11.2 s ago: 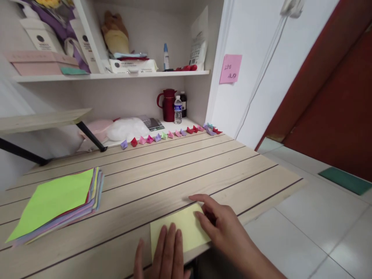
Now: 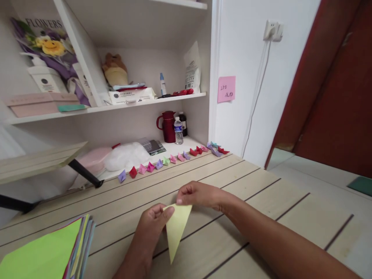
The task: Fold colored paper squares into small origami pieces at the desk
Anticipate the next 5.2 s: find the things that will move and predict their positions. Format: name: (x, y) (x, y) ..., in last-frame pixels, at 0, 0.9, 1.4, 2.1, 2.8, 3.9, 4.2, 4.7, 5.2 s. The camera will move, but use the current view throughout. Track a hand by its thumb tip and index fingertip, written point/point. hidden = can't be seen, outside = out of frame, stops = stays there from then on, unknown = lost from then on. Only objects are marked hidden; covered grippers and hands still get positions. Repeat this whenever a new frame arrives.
pale yellow paper square: (176, 225) (172, 210) (170, 214) (174, 219) (173, 217) (168, 218) (167, 218) stops
left hand: (175, 207)/(173, 212) (162, 205)/(163, 217) (163, 209)/(163, 228) (166, 210)/(171, 222) (167, 212)/(164, 231) (161, 207)/(165, 214) (163, 209)/(165, 218) (163, 208)/(164, 220) unknown
right hand: (176, 201)/(178, 204) (171, 197)/(174, 207) (175, 192)/(166, 196) (175, 199)/(167, 193) (174, 204)/(168, 196) (171, 224)/(163, 192) (170, 225)/(162, 191) (171, 234)/(161, 191) (171, 236)/(161, 193)

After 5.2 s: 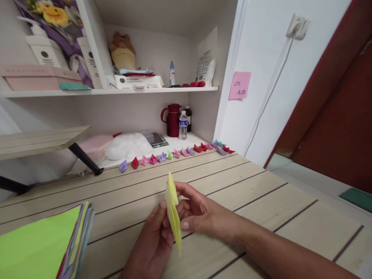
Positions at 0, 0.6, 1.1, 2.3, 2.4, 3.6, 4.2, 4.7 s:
right hand: (182, 233)/(169, 186) (183, 235)/(168, 187) (184, 235)/(168, 187) (182, 233)/(169, 183) (183, 232)/(169, 183) (180, 222)/(169, 195) (180, 216)/(170, 194) (181, 207)/(172, 189)

